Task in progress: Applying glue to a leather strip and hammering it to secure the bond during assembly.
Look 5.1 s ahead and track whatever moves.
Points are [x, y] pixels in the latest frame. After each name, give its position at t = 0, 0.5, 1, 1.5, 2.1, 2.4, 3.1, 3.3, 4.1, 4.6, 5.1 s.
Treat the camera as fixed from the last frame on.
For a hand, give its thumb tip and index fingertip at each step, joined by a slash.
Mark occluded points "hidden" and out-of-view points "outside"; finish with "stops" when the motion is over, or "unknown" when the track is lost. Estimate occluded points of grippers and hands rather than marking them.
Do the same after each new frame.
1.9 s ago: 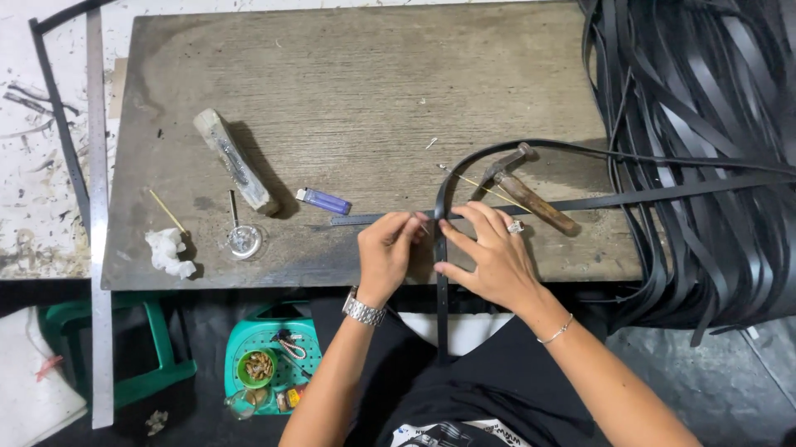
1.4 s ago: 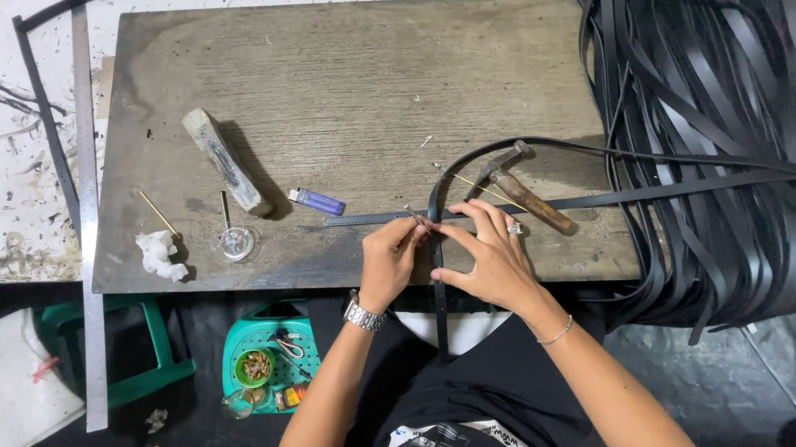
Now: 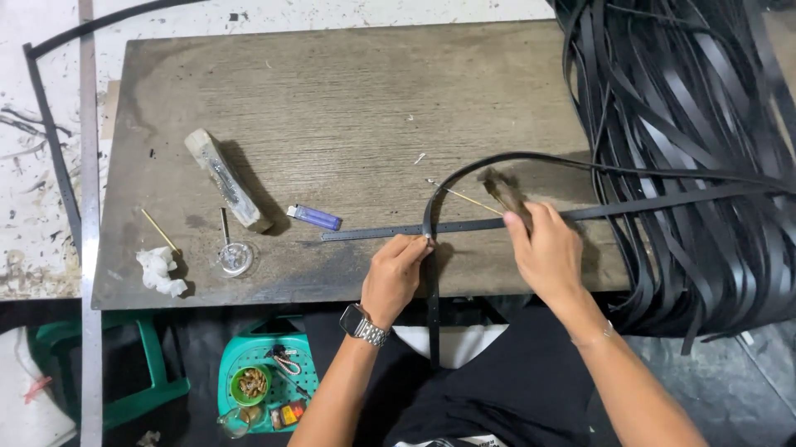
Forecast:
wooden-handled hammer: [512, 202] [496, 255] [506, 228] [504, 207] [504, 207] [504, 207] [503, 203] [506, 197] [473, 263] [516, 206] [522, 209]
right hand: [507, 215]/[521, 212] [497, 286]/[502, 264] [499, 248]/[519, 233] [432, 262]/[425, 226] [422, 290]/[431, 247] [422, 290]/[436, 250] [504, 217]/[522, 207] [518, 211]/[521, 222] [479, 284]/[486, 288] [516, 224]/[533, 207] [424, 274]/[432, 230]

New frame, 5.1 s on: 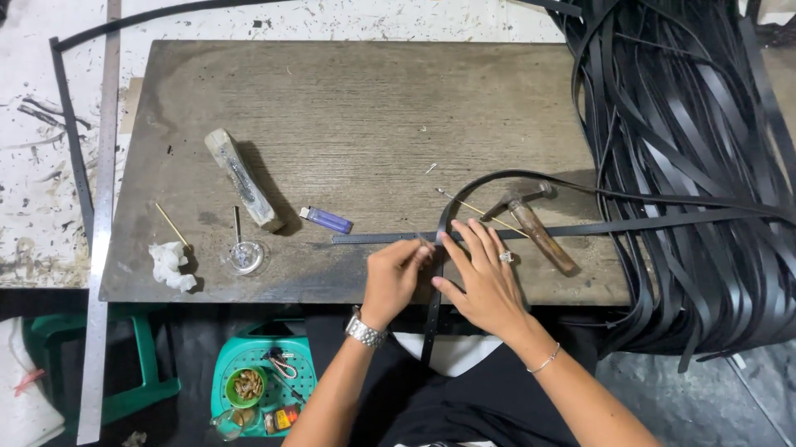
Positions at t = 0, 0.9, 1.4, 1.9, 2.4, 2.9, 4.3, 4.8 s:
thin metal hole punch: [425, 242] [432, 251] [435, 254] [436, 255] [443, 263] [445, 270] [445, 268] [440, 266]
left hand: [427, 248]/[433, 252] [438, 263]/[440, 260] [438, 267]/[439, 261] [439, 266]/[441, 261] [435, 271]/[443, 266] [437, 272]/[446, 269] [435, 272]/[445, 269] [427, 270]/[442, 265]
right hand: [432, 280]/[441, 237] [433, 295]/[436, 251] [432, 295]/[436, 251] [433, 294]/[438, 252] [434, 296]/[435, 250] [525, 232]/[544, 222] [529, 232]/[548, 220] [447, 267]/[442, 239]

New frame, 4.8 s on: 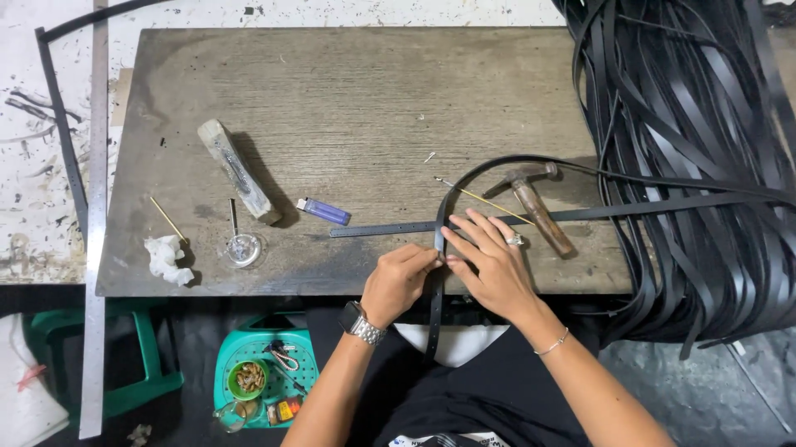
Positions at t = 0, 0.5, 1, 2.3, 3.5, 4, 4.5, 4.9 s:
wooden-handled hammer: [532, 204] [532, 204] [532, 204] [533, 204] [514, 239] [523, 209] stops
thin metal hole punch: [440, 257] [405, 231] [428, 241] [436, 254] [438, 253] [439, 253] [405, 236] [424, 238]
left hand: [427, 262]/[443, 256] [414, 236]/[420, 239] [434, 250]/[434, 248] [437, 260]/[439, 256] [429, 261]/[438, 257] [427, 261]/[439, 256] [410, 237]/[416, 240] [432, 246]/[435, 245]
right hand: [448, 259]/[443, 230] [433, 280]/[440, 237] [431, 289]/[435, 244] [523, 220]/[544, 205] [503, 258]/[517, 241] [450, 263]/[446, 225] [430, 286]/[432, 242] [429, 288]/[435, 246]

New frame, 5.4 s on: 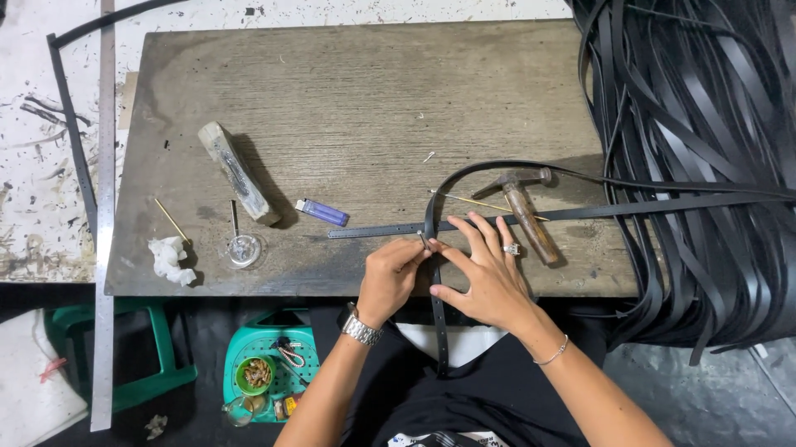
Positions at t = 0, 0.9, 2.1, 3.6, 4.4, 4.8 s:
wooden-handled hammer: [524, 210] [512, 246] [516, 198] [524, 204] stops
thin metal hole punch: [425, 242] [434, 251] [435, 248] [407, 241] [414, 239] [418, 241]
left hand: [429, 250]/[434, 247] [429, 257]/[434, 254] [426, 257]/[435, 252] [406, 237]/[415, 234] [416, 240]/[422, 236] [420, 244]/[426, 241]
right hand: [427, 291]/[436, 249] [498, 274]/[506, 261] [503, 230]/[502, 203] [429, 292]/[432, 245] stops

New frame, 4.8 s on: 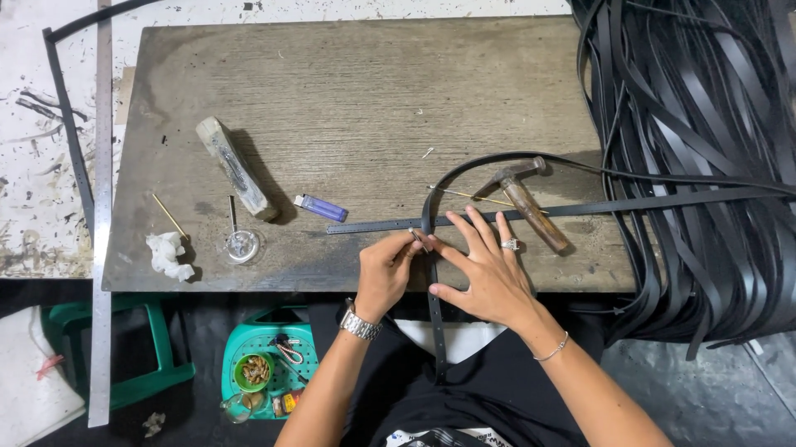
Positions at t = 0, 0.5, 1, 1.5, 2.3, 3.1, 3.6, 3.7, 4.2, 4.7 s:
thin metal hole punch: [418, 237] [412, 237] [395, 225] [395, 227] [400, 229] [410, 237] [413, 238] [413, 238] [405, 234] [391, 230]
left hand: [419, 239]/[425, 237] [414, 233]/[419, 236] [390, 223]/[397, 221] [388, 222]/[394, 220] [400, 227]/[402, 228] [410, 232]/[412, 236] [421, 235]/[419, 241] [421, 235]/[419, 241] [399, 227]/[404, 237] [387, 226]/[393, 231]
right hand: [427, 289]/[429, 243] [427, 289]/[429, 243] [427, 288]/[422, 244] [429, 287]/[420, 250] [424, 282]/[428, 256] [429, 259]/[432, 256] [431, 259]/[437, 256] [432, 259]/[439, 257] [433, 257]/[438, 257] [427, 274]/[432, 241]

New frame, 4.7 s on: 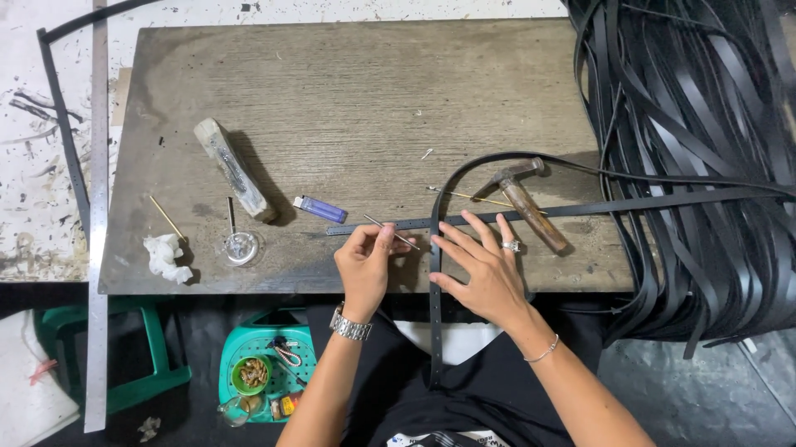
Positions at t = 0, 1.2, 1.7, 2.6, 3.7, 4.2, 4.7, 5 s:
wooden-handled hammer: [522, 200] [522, 200] [522, 200] [522, 200] [522, 200] [524, 202] [493, 260] [495, 273]
thin metal hole punch: [391, 231] [417, 238] [415, 241] [419, 243] [423, 245] [435, 251] stops
left hand: [387, 227]/[393, 232] [420, 242]/[428, 232] [422, 248]/[428, 234] [425, 250]/[428, 232] [430, 251]/[432, 245] [438, 257]/[439, 254] stops
right hand: [427, 275]/[432, 241] [428, 286]/[431, 243] [431, 285]/[430, 242] [431, 286]/[429, 239] [428, 287]/[427, 240] [522, 221]/[543, 209] [495, 290]/[495, 284] [502, 309]/[505, 282]

